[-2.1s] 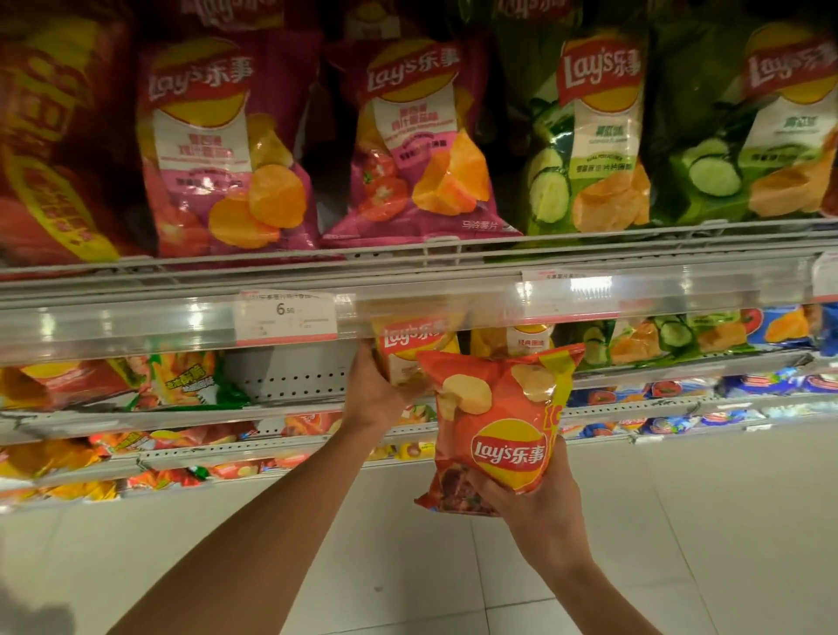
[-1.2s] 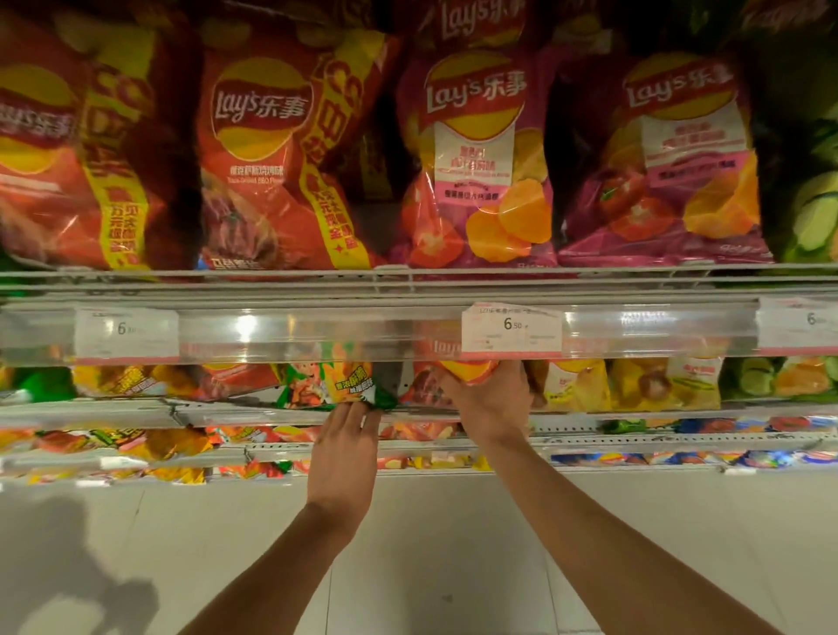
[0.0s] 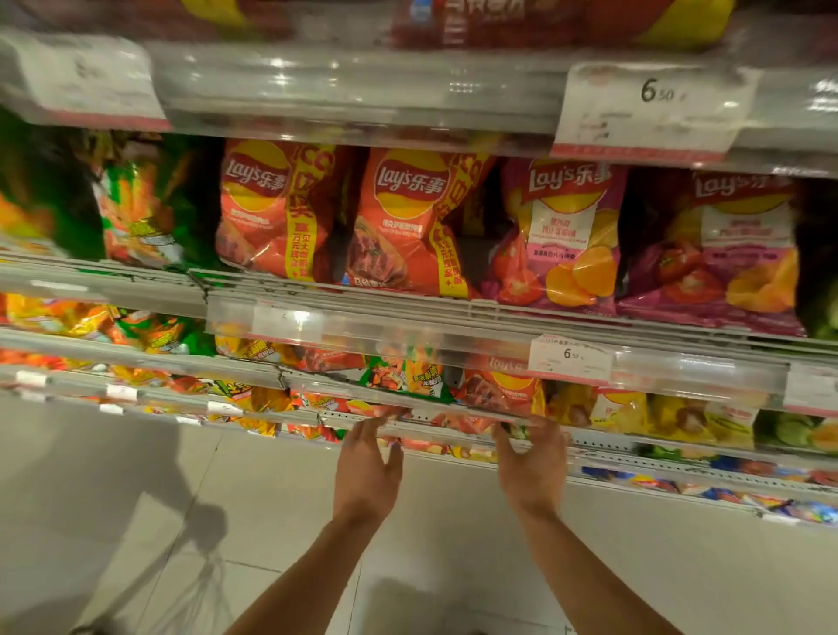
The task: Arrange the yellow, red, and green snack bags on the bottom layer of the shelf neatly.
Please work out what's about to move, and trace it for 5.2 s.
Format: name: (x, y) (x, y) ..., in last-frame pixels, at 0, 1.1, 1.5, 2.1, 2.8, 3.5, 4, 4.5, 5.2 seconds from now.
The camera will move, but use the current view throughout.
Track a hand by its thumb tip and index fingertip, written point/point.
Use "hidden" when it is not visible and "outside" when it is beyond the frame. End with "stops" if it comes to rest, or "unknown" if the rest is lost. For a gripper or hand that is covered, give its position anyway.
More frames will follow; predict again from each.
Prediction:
green potato stick bag: (409, 369) (399, 362) (388, 361) (458, 422) (501, 437) (350, 417) (303, 353) (309, 346) (315, 347)
red Lay's chip bag: (323, 359) (341, 349) (358, 353) (385, 359) (416, 365) (414, 370) stops
left hand: (396, 440)/(388, 412) (356, 347)/(341, 349) unknown
right hand: (492, 426)/(524, 418) (381, 363)/(442, 341) (374, 358)/(414, 348) (421, 448)/(468, 438) (459, 476)/(508, 457) (319, 470)/(356, 442) (293, 351)/(345, 338) (300, 347)/(349, 336) (311, 364)/(357, 349)

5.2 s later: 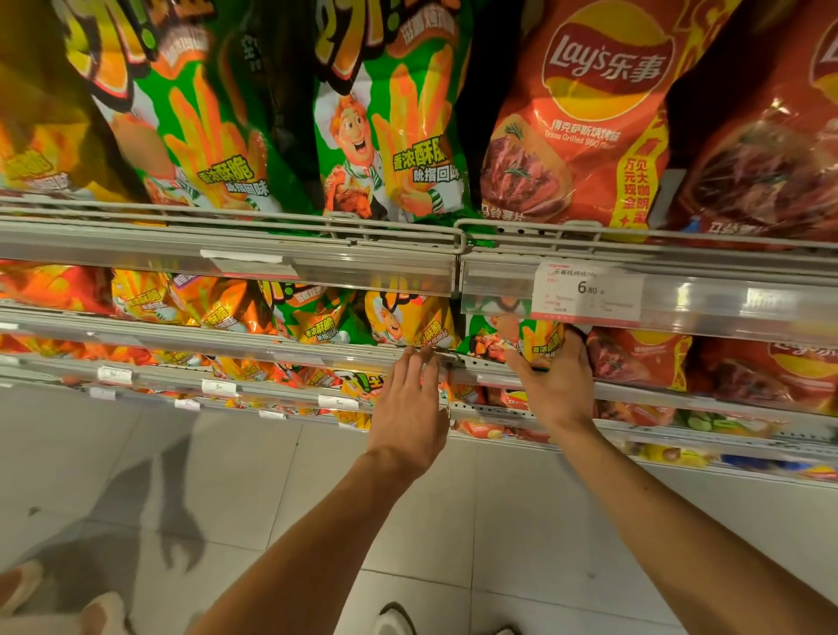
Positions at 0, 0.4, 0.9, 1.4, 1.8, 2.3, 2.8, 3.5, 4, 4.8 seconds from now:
green potato stick bag: (314, 314) (314, 314) (315, 311) (311, 312) (297, 310) (296, 310) (378, 314) (413, 320) (406, 323) (406, 323)
yellow potato stick bag: (411, 319) (411, 319) (411, 318) (410, 320) (401, 319) (408, 350) (494, 413) (478, 427) (362, 394) (290, 306)
left hand: (450, 404)/(433, 347) (354, 400)/(326, 376) (327, 320)/(288, 282) (328, 318)/(296, 275) (305, 307)/(278, 274) (302, 305)/(288, 291) (361, 286)/(363, 285) (390, 294)/(371, 288) (261, 374)/(252, 357) (196, 370)/(188, 314)
right hand: (507, 351)/(554, 330) (503, 407)/(525, 386) (381, 331)/(436, 305) (379, 317)/(433, 302) (368, 313)/(427, 293) (375, 368)/(438, 341) (436, 441)/(499, 419) (425, 457)/(496, 432) (314, 434)/(385, 393) (269, 296)/(335, 280)

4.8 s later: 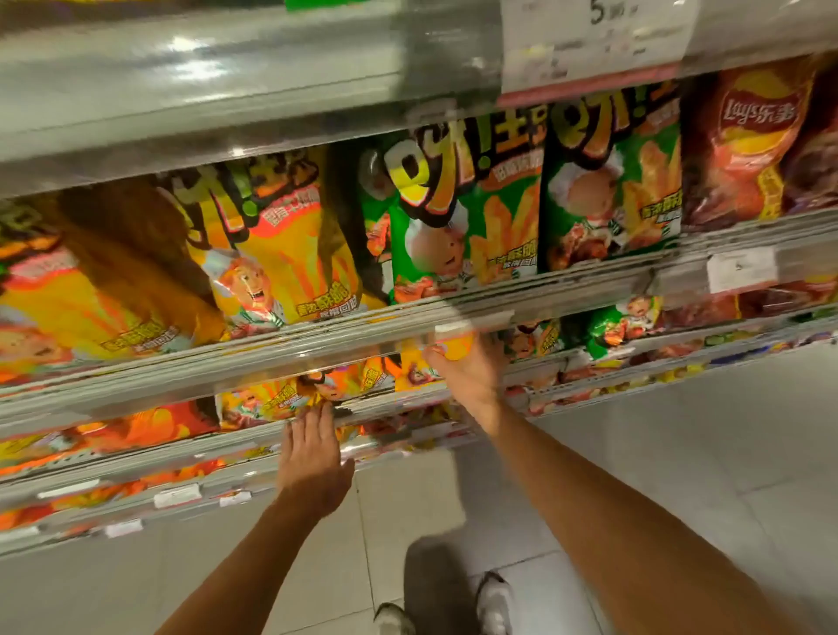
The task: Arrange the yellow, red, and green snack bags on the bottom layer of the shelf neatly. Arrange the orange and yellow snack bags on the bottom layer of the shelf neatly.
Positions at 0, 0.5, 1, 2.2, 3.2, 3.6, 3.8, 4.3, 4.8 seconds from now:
orange potato stick bag: (347, 378) (347, 378) (347, 378) (344, 376) (333, 402) (394, 464) (421, 487) (398, 482) (259, 469)
yellow potato stick bag: (262, 399) (262, 399) (262, 399) (274, 392) (242, 400) (291, 388) (351, 374) (350, 378) (357, 376)
left hand: (358, 447)/(324, 396) (361, 449)/(324, 398) (357, 446)/(324, 402) (281, 415)/(239, 400) (236, 404)/(207, 413) (301, 391)/(274, 400) (350, 382)/(318, 382) (329, 404)/(311, 386) (120, 505)/(101, 482)
right hand: (420, 351)/(464, 317) (414, 360)/(460, 322) (428, 387)/(478, 342) (306, 407)/(359, 351) (304, 396)/(373, 369) (351, 491)/(429, 470) (388, 519)/(457, 494) (367, 508)/(424, 473) (212, 504)/(293, 457)

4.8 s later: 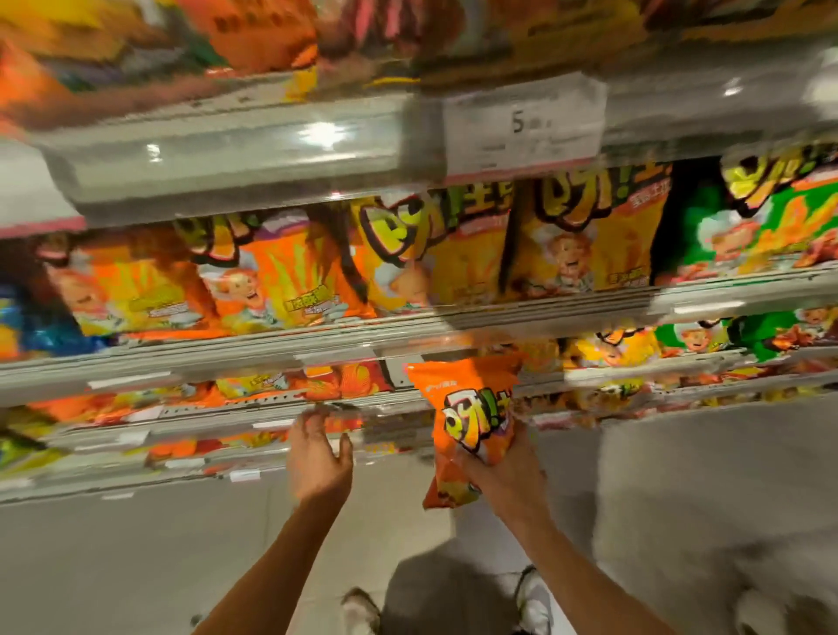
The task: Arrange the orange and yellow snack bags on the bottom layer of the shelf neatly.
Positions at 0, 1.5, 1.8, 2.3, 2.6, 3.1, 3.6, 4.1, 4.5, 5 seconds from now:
orange potato stick bag: (467, 422) (427, 365) (414, 361) stops
red and cream chip bag: (343, 380) (343, 380) (343, 380) (343, 380) (337, 370) (339, 365) (312, 371) (325, 383) (322, 388) (415, 434)
orange potato stick bag: hidden (157, 392) (157, 392) (157, 392) (156, 394) (177, 385) (159, 389) (141, 397) (143, 428) (293, 400)
left hand: (344, 438)/(324, 418) (318, 432)/(300, 394) (305, 443)/(281, 406) (195, 421)/(167, 408) (149, 394)/(94, 396) (184, 374)/(162, 384) (158, 384)/(124, 398) (137, 390)/(87, 395) (154, 448)/(108, 445) (305, 418)/(264, 409)
right hand: (447, 443)/(494, 415) (412, 368)/(463, 342) (398, 420)/(439, 399) (295, 392)/(355, 355) (299, 373)/(369, 338) (311, 366)/(363, 345) (283, 366)/(334, 348) (294, 394)/(347, 367) (288, 405)/(349, 373) (376, 457)/(430, 437)

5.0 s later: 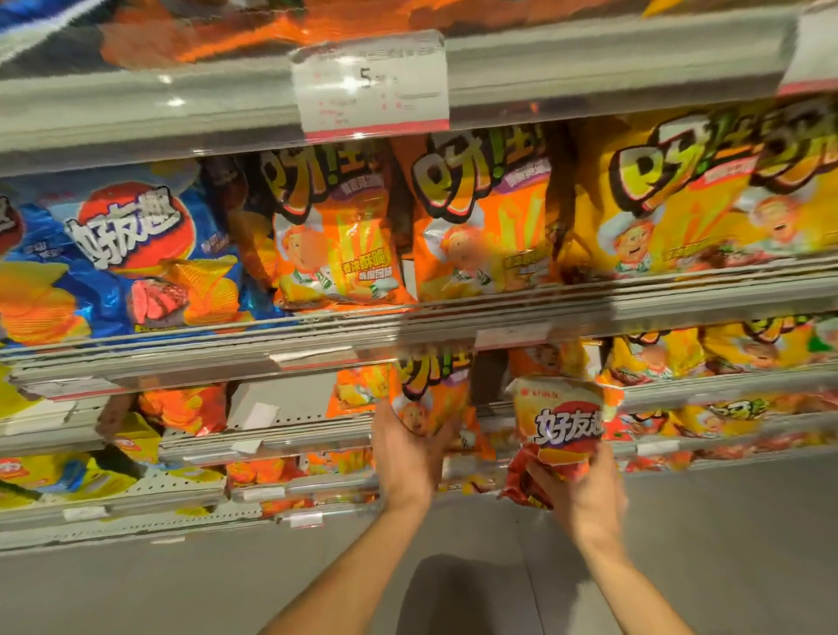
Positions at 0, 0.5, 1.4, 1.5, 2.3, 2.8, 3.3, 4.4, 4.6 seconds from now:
red and cream chip bag: (560, 439) (570, 456) (282, 423) (277, 405) (262, 370) stops
orange potato stick bag: (435, 397) (462, 370) (449, 366) stops
orange potato stick bag: hidden hidden hidden hidden (318, 468) (318, 468) (333, 453) (332, 451) (362, 449)
red and cream chip bag: hidden hidden hidden hidden (380, 478) (380, 478) (405, 444) (404, 465) (434, 477)
left hand: (457, 412)/(412, 403) (494, 372)/(455, 348) (230, 456)/(220, 436) (226, 455)/(222, 438) (223, 434)/(220, 436) (230, 446)/(218, 433) (355, 465)/(306, 440) (356, 453)/(311, 439) (386, 456)/(341, 440)
right hand: (523, 463)/(576, 443) (535, 478)/(585, 457) (252, 444)/(319, 397) (247, 424)/(311, 380) (239, 406)/(299, 362) (323, 496)/(325, 478) (389, 449)/(441, 418) (392, 471)/(423, 441) (416, 496)/(448, 459)

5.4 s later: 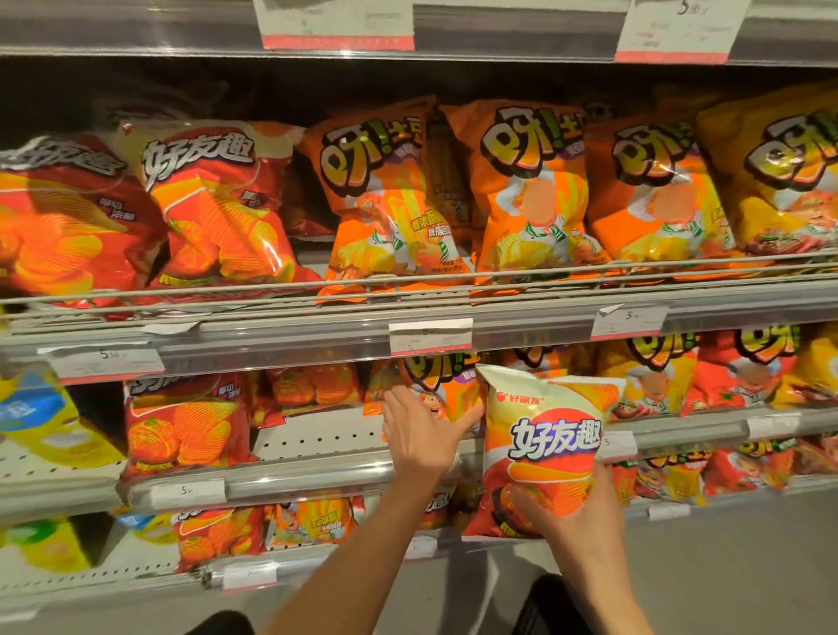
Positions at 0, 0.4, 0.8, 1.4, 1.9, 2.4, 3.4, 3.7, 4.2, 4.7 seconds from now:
red and cream chip bag: (543, 452) (402, 466) (334, 404) (316, 409) stops
orange potato stick bag: (540, 361) (540, 361) (540, 361) (540, 361) (540, 361) (540, 361) (573, 375) (617, 372) (686, 364) (700, 343)
yellow potato stick bag: (648, 376) (648, 376) (648, 376) (648, 376) (648, 376) (648, 376) (667, 369) (714, 392) (807, 421) (729, 435)
left hand: (479, 403)/(415, 398) (311, 467)/(305, 456) (285, 476)/(282, 442) (290, 488)/(285, 468) (380, 485)/(375, 467) (552, 417)/(528, 387) (576, 370)/(529, 354) (616, 375)/(567, 360) (670, 383)/(622, 385) (582, 428)/(556, 403)
right hand: (505, 498)/(549, 454) (376, 516)/(414, 453) (312, 407)/(370, 388) (283, 422)/(349, 392) (369, 456)/(389, 415) (632, 409)/(649, 396) (657, 379)/(679, 343) (698, 416)/(708, 383) (766, 462)/(817, 429) (725, 491)/(732, 413)

